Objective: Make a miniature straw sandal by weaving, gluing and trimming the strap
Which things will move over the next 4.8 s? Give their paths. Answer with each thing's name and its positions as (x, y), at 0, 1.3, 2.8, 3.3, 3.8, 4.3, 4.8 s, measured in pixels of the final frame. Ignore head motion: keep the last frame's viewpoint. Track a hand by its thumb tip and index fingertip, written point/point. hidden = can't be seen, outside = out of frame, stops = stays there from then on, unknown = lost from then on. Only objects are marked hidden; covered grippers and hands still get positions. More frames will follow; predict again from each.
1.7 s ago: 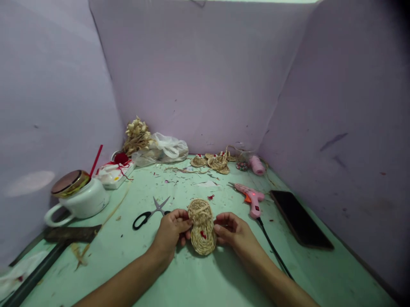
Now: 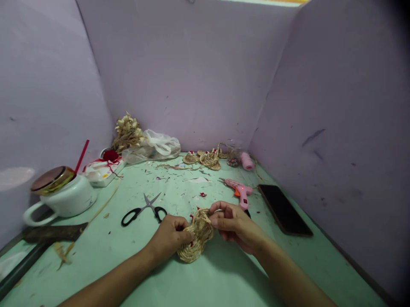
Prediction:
miniature woven straw sandal: (196, 235) (197, 236) (197, 245) stops
left hand: (194, 236)/(191, 240) (196, 238)/(193, 244) (193, 222)/(190, 229) (190, 227)/(189, 233) (191, 223)/(187, 229) (192, 221)/(188, 228) (187, 220)/(185, 219)
right hand: (210, 222)/(212, 213) (209, 213)/(213, 206) (196, 230)/(199, 235) (197, 230)/(200, 235) (197, 229)/(201, 233) (210, 213)/(208, 212) (210, 226)/(209, 227)

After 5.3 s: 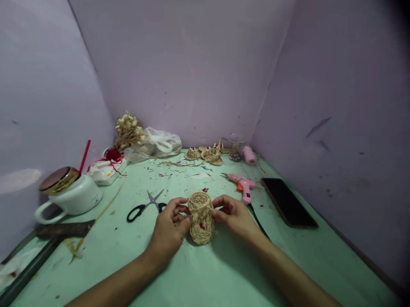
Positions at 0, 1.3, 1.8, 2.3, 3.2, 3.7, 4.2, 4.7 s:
miniature woven straw sandal: (201, 218) (201, 207) (204, 231) (207, 221) (199, 218) (198, 218) (193, 202) (188, 198)
left hand: (193, 219)/(188, 204) (185, 211)/(184, 204) (193, 215)/(190, 216) (190, 209)/(190, 216) (188, 211)/(185, 218) (191, 213)/(188, 220) (184, 204)/(181, 211) (180, 202)/(177, 209)
right hand: (210, 211)/(211, 209) (211, 209)/(212, 209) (206, 217)/(204, 211) (204, 217)/(208, 219) (207, 231)/(205, 223) (211, 228)/(204, 224) (238, 191)/(245, 192) (238, 196)/(236, 196)

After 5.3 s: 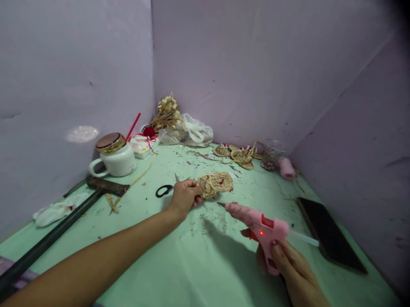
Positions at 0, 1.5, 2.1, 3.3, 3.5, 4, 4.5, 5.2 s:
miniature woven straw sandal: (215, 184) (219, 188) (216, 187) (225, 192) (219, 185) stops
pink hot glue gun: (261, 227) (253, 226) (256, 229) (256, 224) (263, 223) (254, 228) (257, 229) (262, 227)
left hand: (205, 187)/(202, 192) (210, 192)/(208, 196) (208, 191)/(205, 195) (213, 194)/(209, 197) (210, 192)/(208, 193) (213, 198)/(210, 198) (210, 196)/(208, 196) (210, 195)/(207, 197)
right hand: (269, 240)/(249, 236) (254, 247)/(248, 255) (257, 248)/(248, 245) (261, 242)/(256, 256) (265, 241)/(255, 251) (259, 246)/(251, 259) (260, 248)/(251, 253) (267, 247)/(257, 253)

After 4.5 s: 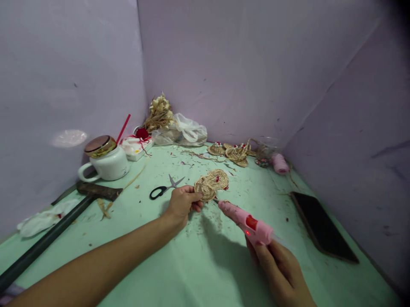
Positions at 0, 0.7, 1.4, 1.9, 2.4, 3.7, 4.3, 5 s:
miniature woven straw sandal: (211, 184) (212, 183) (223, 201) (221, 191) (223, 196) (224, 200) (221, 196) (227, 208)
pink hot glue gun: (250, 226) (256, 224) (256, 188) (260, 190) (294, 184) (245, 255) (240, 251) (270, 191)
left hand: (204, 195)/(202, 195) (204, 194)/(201, 196) (208, 206)/(210, 204) (209, 199)/(207, 199) (209, 201)/(209, 201) (213, 206)/(211, 207) (210, 202)/(209, 204) (211, 210)/(214, 208)
right hand: (253, 245)/(245, 250) (261, 243)/(252, 250) (263, 187)/(260, 192) (256, 191)/(264, 199) (281, 199)/(275, 192) (258, 278)/(243, 245) (251, 275)/(239, 243) (274, 190)/(271, 197)

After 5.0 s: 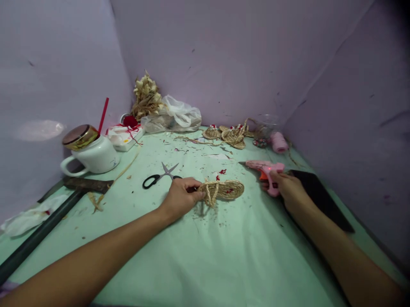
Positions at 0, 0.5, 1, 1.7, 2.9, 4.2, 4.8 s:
miniature woven straw sandal: (222, 191) (217, 194) (215, 196) (214, 197) (213, 198) (207, 192) (208, 196)
left hand: (206, 195)/(208, 192) (206, 198)/(205, 200) (202, 198)/(199, 202) (203, 200)/(199, 203) (200, 204)/(202, 207) (204, 192)/(196, 195) (196, 199)/(202, 194)
right hand: (272, 169)/(269, 177) (226, 193)/(221, 185) (224, 198)/(223, 197) (225, 200)/(222, 196) (221, 199)/(226, 201) (218, 207)/(218, 203) (220, 207)/(215, 205)

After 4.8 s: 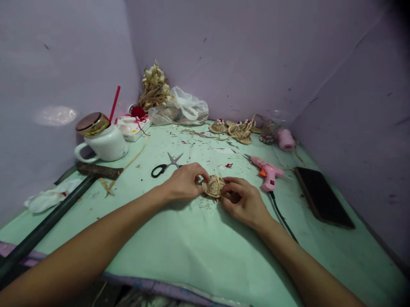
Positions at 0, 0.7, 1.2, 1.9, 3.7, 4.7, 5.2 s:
miniature woven straw sandal: (215, 187) (217, 188) (217, 187) (224, 183) (215, 178) stops
pink hot glue gun: (268, 171) (268, 171) (268, 171) (268, 171) hidden (240, 176) (254, 167)
left hand: (203, 189)/(209, 185) (210, 194)/(211, 197) (209, 196)/(213, 195) (209, 185)/(209, 183) (206, 176)/(207, 176) (208, 177)/(209, 178) (205, 176)/(205, 176)
right hand: (226, 197)/(221, 196) (227, 198)/(221, 195) (227, 197)/(222, 194) (247, 178)/(248, 176) unknown

